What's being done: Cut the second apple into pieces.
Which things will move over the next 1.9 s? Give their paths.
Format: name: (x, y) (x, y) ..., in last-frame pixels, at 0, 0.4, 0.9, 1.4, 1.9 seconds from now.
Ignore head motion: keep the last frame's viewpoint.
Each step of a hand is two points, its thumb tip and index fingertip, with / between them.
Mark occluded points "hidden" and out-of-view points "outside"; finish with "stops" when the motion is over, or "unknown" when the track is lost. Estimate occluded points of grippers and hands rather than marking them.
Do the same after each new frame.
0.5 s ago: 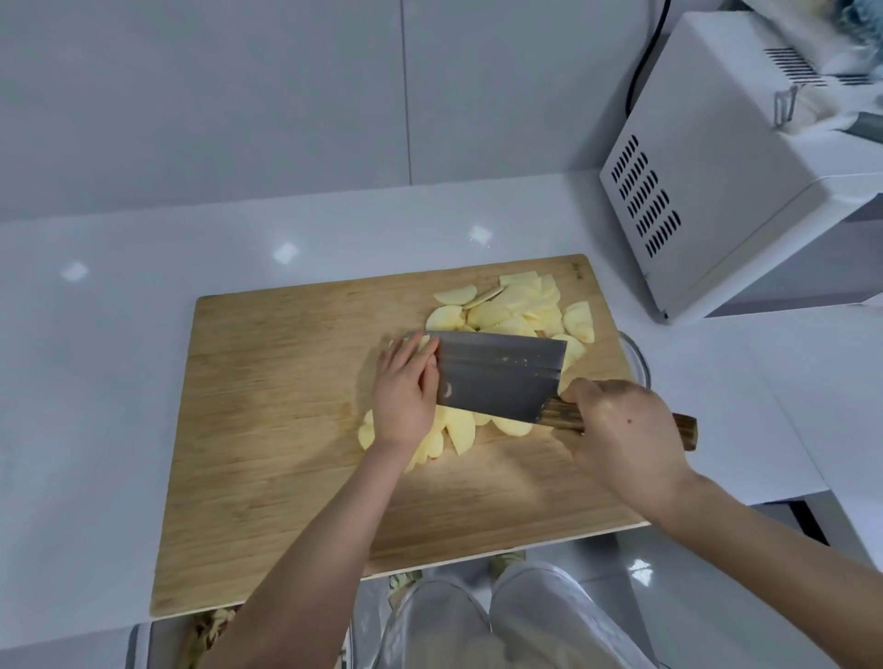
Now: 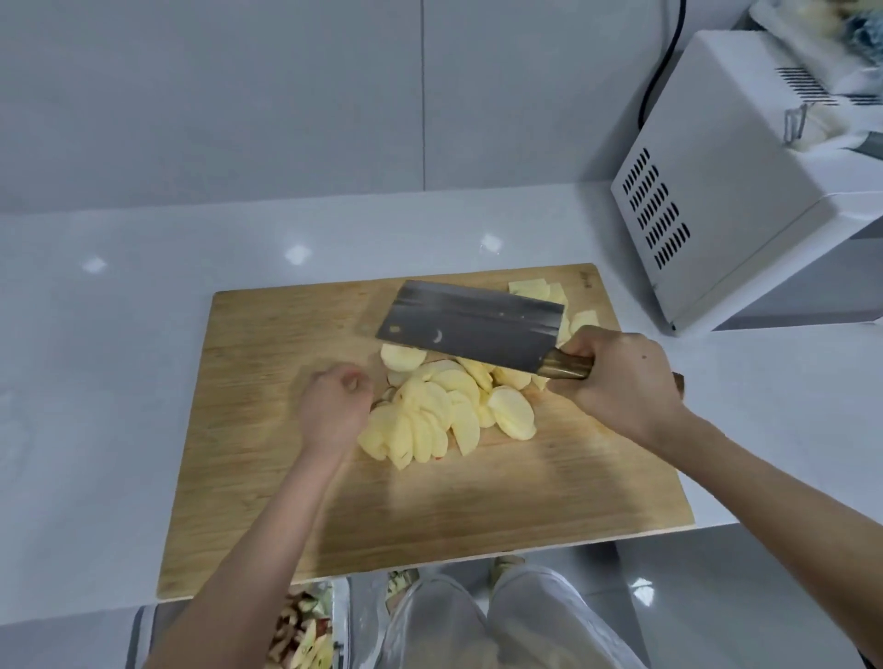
cleaver with wooden handle: (502, 334) (325, 348) (303, 375) stops
bunch of peeled apple slices: (439, 408) (424, 403) (408, 390) (430, 383) (443, 405)
left hand: (360, 372)/(362, 367) (416, 459)/(375, 398) (399, 426)/(380, 376) (445, 405)/(413, 354) (435, 370)/(411, 327)
right hand: (551, 377)/(560, 356) (386, 350)/(377, 324) (371, 336)/(348, 335) (505, 419)/(513, 413) (525, 406)/(538, 411)

